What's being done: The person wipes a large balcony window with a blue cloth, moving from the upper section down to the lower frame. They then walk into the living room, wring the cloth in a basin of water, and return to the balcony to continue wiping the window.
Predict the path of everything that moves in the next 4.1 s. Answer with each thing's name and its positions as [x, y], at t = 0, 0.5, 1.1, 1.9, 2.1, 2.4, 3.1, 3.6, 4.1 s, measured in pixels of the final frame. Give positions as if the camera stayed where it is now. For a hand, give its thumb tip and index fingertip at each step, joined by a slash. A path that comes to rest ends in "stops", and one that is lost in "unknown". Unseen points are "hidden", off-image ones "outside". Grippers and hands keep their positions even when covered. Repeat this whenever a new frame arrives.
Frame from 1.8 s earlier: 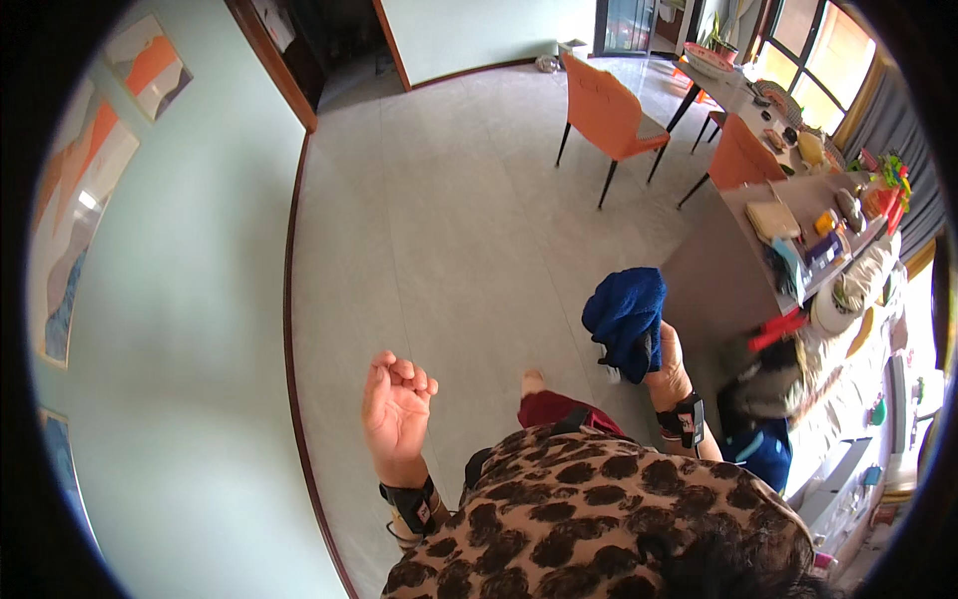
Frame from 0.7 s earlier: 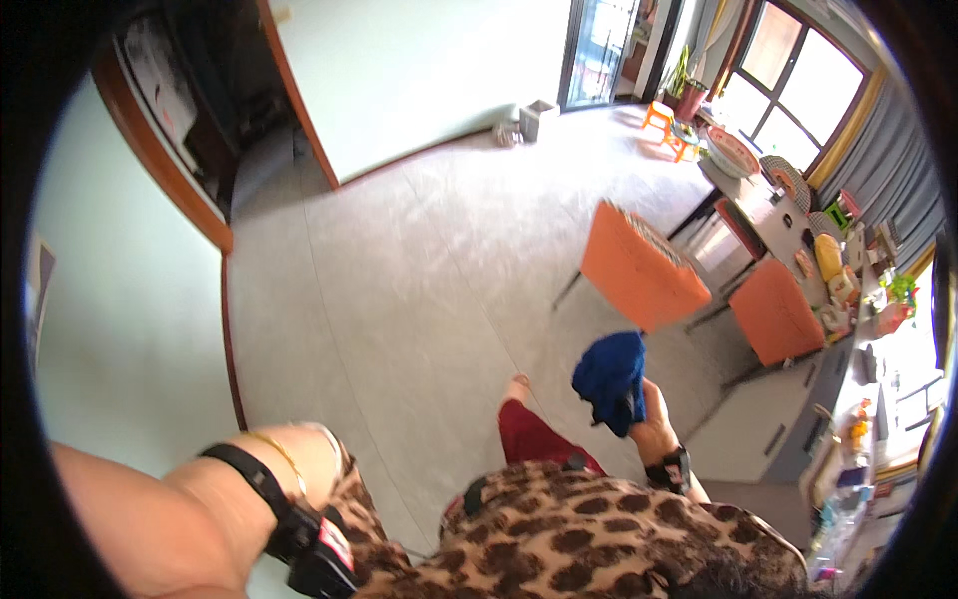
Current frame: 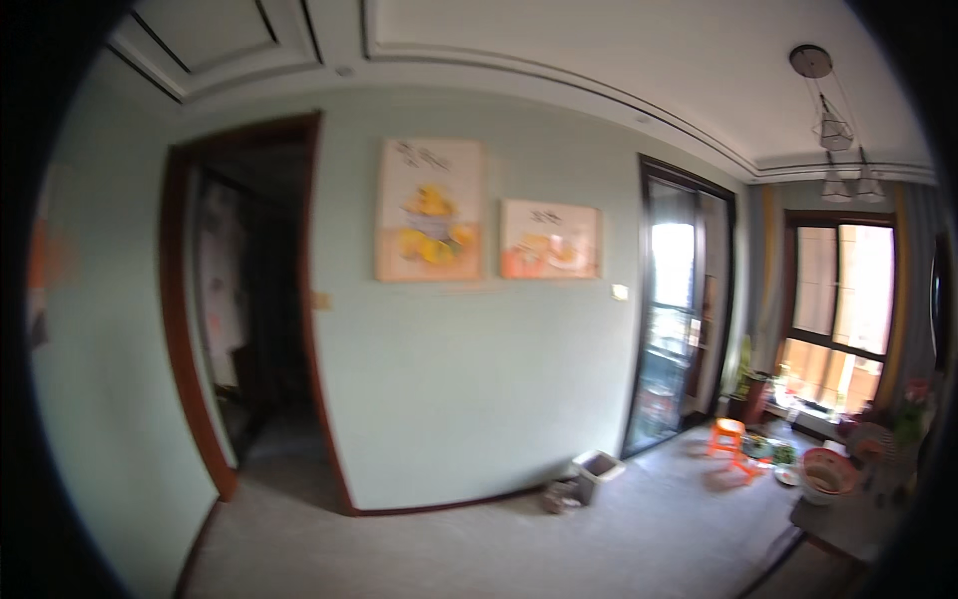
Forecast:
blue and gray cloth: outside [700, 592] [761, 495] [812, 455] [834, 449] [838, 475] [813, 515] [819, 506] [824, 496]
left hand: [459, 545]/[383, 442] [692, 378]/[665, 340] [758, 484]/[761, 490] [811, 449]/[816, 451] [834, 442]/[840, 442] [835, 466]/[839, 466] [810, 518]/[818, 519] [824, 508]/[822, 517] [816, 509]/[826, 509]
right hand: [615, 548]/[587, 551] [717, 591]/[707, 583] [769, 496]/[771, 480] [823, 465]/[825, 456] [845, 461]/[847, 450] [846, 488]/[851, 481] [819, 516]/[828, 519] [825, 501]/[824, 507] [839, 481]/[835, 488]

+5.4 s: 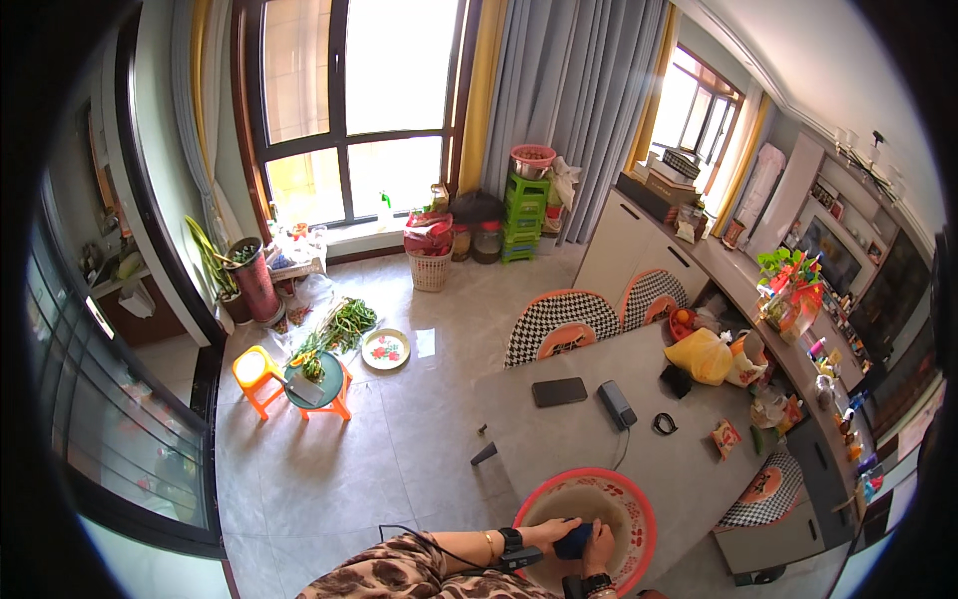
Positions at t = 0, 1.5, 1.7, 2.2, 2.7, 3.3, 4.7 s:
blue and gray cloth: [572, 539] [579, 539] [577, 543] [586, 547] [590, 549] [613, 565] [586, 550]
left hand: [578, 521]/[569, 527] [594, 529]/[596, 544] [594, 543]/[592, 552] [578, 564]/[589, 552] [581, 553]/[583, 544] [630, 567]/[625, 569] [586, 567]/[581, 551]
right hand: [598, 521]/[595, 532] [582, 550]/[601, 533] [575, 570]/[585, 551] [576, 553]/[586, 523] [577, 560]/[587, 529] [639, 540]/[635, 524] [604, 533]/[600, 529]

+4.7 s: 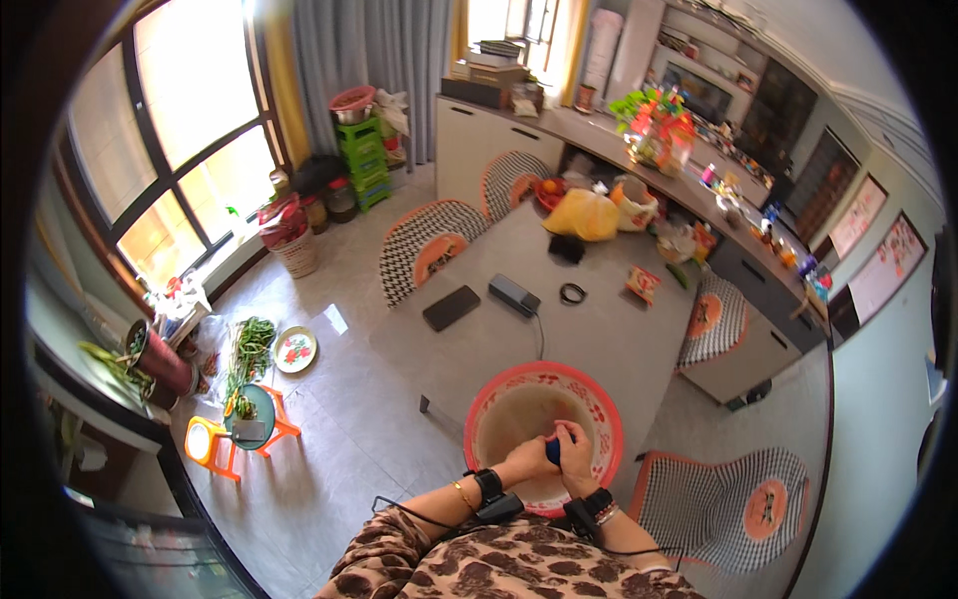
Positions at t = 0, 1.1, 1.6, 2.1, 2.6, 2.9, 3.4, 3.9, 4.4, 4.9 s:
blue and gray cloth: [554, 449] [577, 446] [560, 443] [560, 449] [553, 448] [541, 441] [544, 443] [524, 485] outside outside
left hand: [563, 465]/[551, 451] [582, 465]/[574, 460] [563, 453]/[556, 444] [558, 461]/[551, 433] [553, 420]/[546, 429] [549, 441]/[541, 417] [526, 416]/[539, 413] [576, 520]/[571, 509] outside outside
right hand: [560, 426]/[555, 423] [567, 422]/[561, 419] [556, 419]/[553, 416] [573, 424]/[569, 422] [570, 447]/[567, 435] [556, 442]/[560, 434] [582, 458]/[573, 447] [527, 550]/[530, 538] outside/[605, 597] outside

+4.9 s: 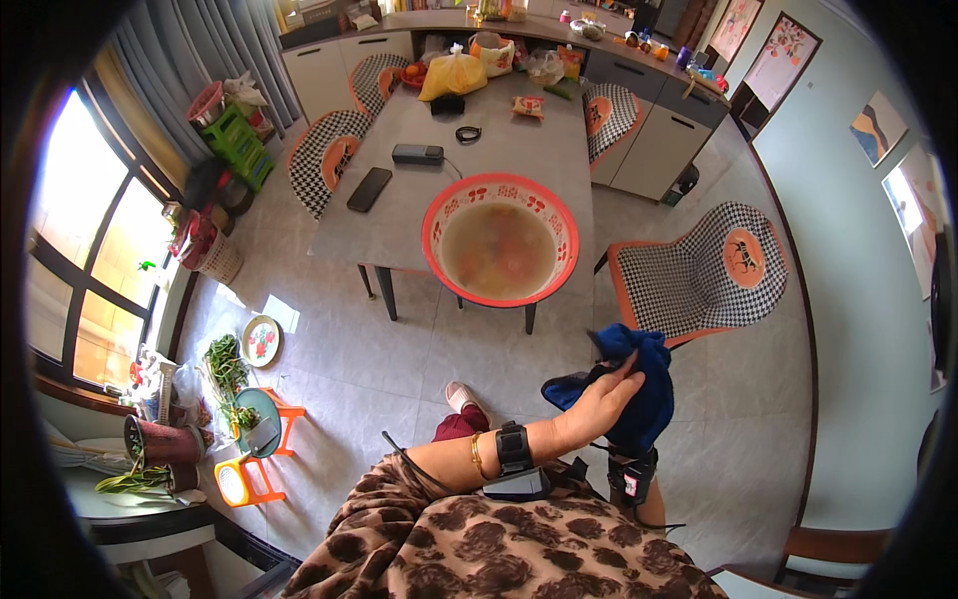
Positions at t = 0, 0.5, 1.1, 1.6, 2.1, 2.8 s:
blue and gray cloth: [629, 389] [584, 379] [530, 405] [414, 357] [375, 280] [403, 239]
left hand: [632, 399]/[638, 367] [575, 348]/[592, 348] [550, 421]/[568, 372] [448, 355]/[437, 322] [380, 279]/[373, 263] [399, 211]/[402, 207]
right hand: [628, 348]/[645, 335] [578, 368]/[584, 332] [571, 364]/[563, 319] [551, 407]/[551, 370] [535, 365]/[535, 349] [539, 320]/[537, 309]

